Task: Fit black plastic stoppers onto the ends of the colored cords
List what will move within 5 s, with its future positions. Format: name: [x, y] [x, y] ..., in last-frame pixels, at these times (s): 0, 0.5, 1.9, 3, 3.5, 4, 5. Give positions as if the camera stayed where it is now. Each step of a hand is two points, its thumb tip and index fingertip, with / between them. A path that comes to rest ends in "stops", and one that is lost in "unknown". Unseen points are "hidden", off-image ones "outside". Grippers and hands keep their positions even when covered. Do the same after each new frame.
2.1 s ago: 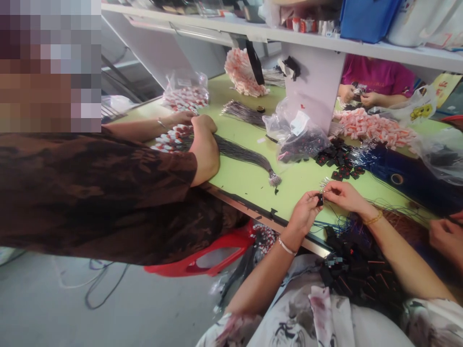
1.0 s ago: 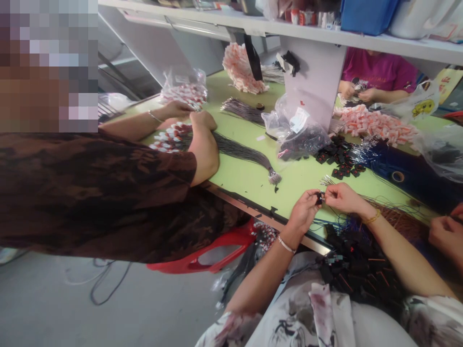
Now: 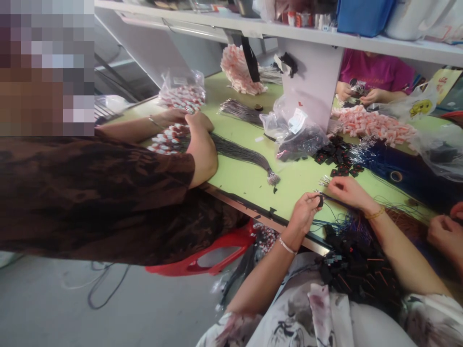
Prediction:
small bunch of blue cords: [334, 200] [336, 200] [331, 204] [333, 207] [313, 219] stops
left hand: [322, 198]/[318, 197] [322, 198]/[318, 196] [322, 195]/[319, 191] [327, 194]/[323, 194] [394, 296]/[392, 272] [330, 190]/[333, 182] [307, 186]/[307, 164]
right hand: [332, 190]/[333, 194] [340, 187]/[340, 188] [331, 195]/[332, 196] [328, 197]/[331, 199] [326, 202]/[326, 205] [357, 229]/[358, 236] [322, 215]/[323, 218]

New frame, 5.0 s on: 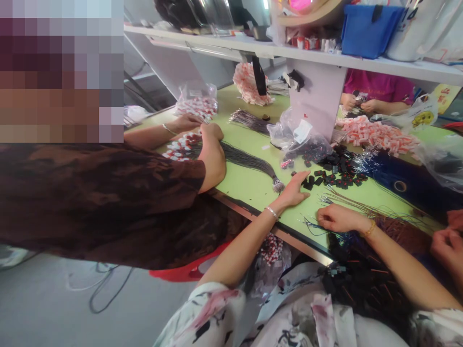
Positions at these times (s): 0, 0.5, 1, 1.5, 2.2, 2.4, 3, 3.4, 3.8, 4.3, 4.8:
black plastic stopper: [307, 185] [307, 190] [312, 205] [316, 208] [316, 209] [316, 211] [316, 211] [322, 210] stops
left hand: [311, 194]/[312, 172] [308, 192]/[313, 188] [313, 206]/[313, 199] [316, 211]/[317, 201] [322, 214]/[319, 205] [321, 216]/[318, 208] [323, 216]/[321, 206] [325, 211]/[323, 204] stops
right hand: [326, 223]/[326, 227] [320, 214]/[323, 217] [324, 210]/[327, 216] [325, 213]/[331, 217] [322, 215]/[327, 219] [325, 207]/[329, 212] [330, 205]/[332, 207] [331, 202]/[332, 205] [331, 211]/[333, 213] [331, 212]/[331, 213] [331, 209]/[329, 209]

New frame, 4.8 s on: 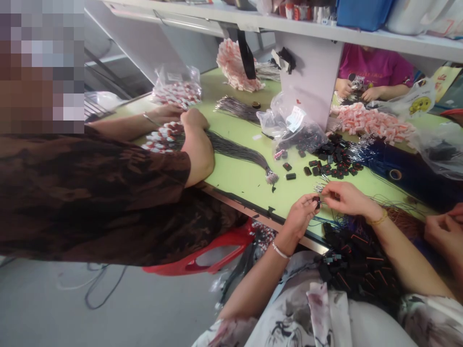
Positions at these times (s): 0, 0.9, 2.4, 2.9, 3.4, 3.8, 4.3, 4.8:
black plastic stopper: [317, 202] [315, 202] [335, 200] [330, 199] [329, 198] [329, 200] [327, 201] [322, 202]
black plastic stopper: hidden hidden [414, 199] [414, 199] [418, 198] [420, 197] [429, 195] [333, 187]
small bunch of blue cords: [326, 203] [332, 197] [341, 200] [345, 201] [346, 201] [347, 202] [344, 202] [332, 200]
small bunch of brown cords: hidden [333, 187] [348, 190] [348, 190] [348, 190] [348, 190] [348, 190] hidden
left hand: [320, 203]/[318, 197] [319, 203]/[317, 197] [340, 205]/[336, 197] [335, 203]/[332, 195] [333, 202]/[330, 194] [335, 203]/[330, 195] [332, 202]/[329, 196] [325, 205]/[324, 197]
right hand: [326, 200]/[324, 199] [348, 197]/[346, 199] [342, 209]/[344, 211] [369, 192]/[364, 192] [414, 190]/[415, 190] [415, 198]/[416, 198] [418, 188]/[417, 189] [324, 190]/[326, 193]

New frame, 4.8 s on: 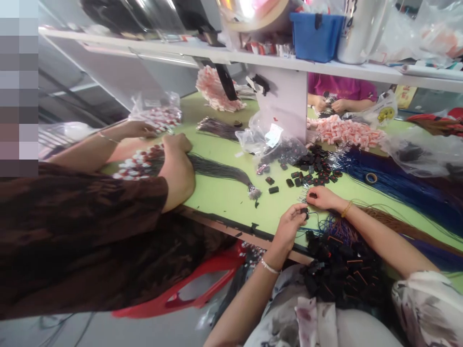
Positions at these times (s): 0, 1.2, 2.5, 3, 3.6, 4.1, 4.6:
left hand: [308, 214]/[307, 207] [307, 211]/[305, 205] [307, 205]/[307, 196] [310, 205]/[309, 198] [311, 205]/[309, 197] [310, 205]/[308, 199] [311, 212]/[307, 207]
right hand: [307, 200]/[309, 202] [314, 195]/[314, 196] [311, 203]/[317, 204] [313, 205]/[316, 206] [311, 202]/[316, 205] [312, 202]/[318, 205] [329, 192]/[327, 185]

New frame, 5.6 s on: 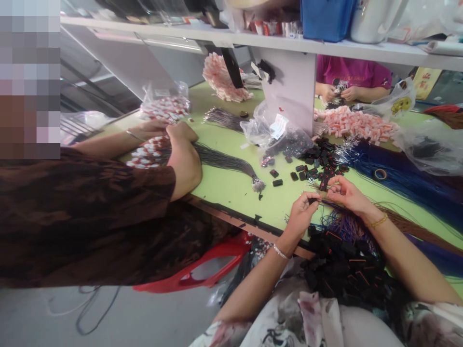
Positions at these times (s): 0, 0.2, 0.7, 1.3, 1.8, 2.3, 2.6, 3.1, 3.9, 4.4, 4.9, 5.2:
black plastic stopper: [312, 200] [313, 200] [315, 201] hidden hidden [315, 215] [311, 213] [312, 219] stops
black plastic stopper: [333, 187] [333, 187] [334, 187] [333, 189] [340, 185] [328, 191] [317, 197] [316, 206] stops
small bunch of blue cords: [327, 203] [328, 204] [331, 206] [334, 211] [334, 206] [332, 208] [329, 210] [328, 206] [324, 205] [325, 213] stops
left hand: [321, 202]/[320, 197] [322, 201]/[321, 197] [324, 201]/[326, 197] [327, 208]/[335, 206] [325, 208]/[329, 210] [318, 194]/[316, 199] [316, 192]/[316, 196] [320, 202]/[318, 202] [318, 198]/[319, 199] stops
right hand: [327, 195]/[329, 186] [329, 192]/[329, 186] [330, 193]/[329, 184] [326, 199]/[327, 190] [337, 192]/[334, 184] [330, 191]/[326, 186] [324, 199]/[321, 196] [332, 193]/[331, 195] [319, 186]/[320, 189] [325, 201]/[326, 204] stops

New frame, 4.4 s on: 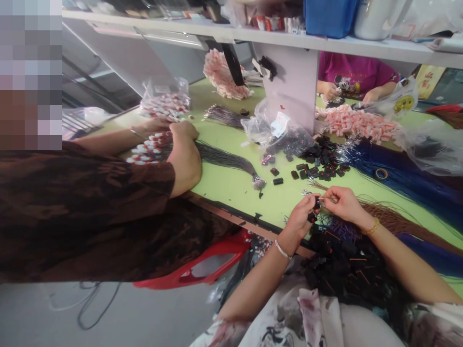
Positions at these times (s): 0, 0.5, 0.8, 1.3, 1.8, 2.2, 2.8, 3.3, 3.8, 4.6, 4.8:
left hand: [318, 196]/[320, 196] [318, 197]/[320, 197] [318, 198]/[320, 197] [320, 199]/[321, 199] [320, 199]/[321, 199] [316, 195]/[318, 198] [315, 195]/[316, 195] [316, 194]/[317, 195] [314, 192]/[315, 192] [388, 277]/[388, 251] [386, 270]/[382, 251]
right hand: [325, 200]/[326, 203] [325, 201]/[326, 204] [325, 201]/[325, 203] [323, 203]/[325, 207] [323, 203]/[325, 208] [321, 218]/[316, 199] [377, 247]/[371, 241] [345, 238]/[323, 225] [370, 252]/[349, 245] [390, 242]/[369, 237] [296, 216]/[291, 219]

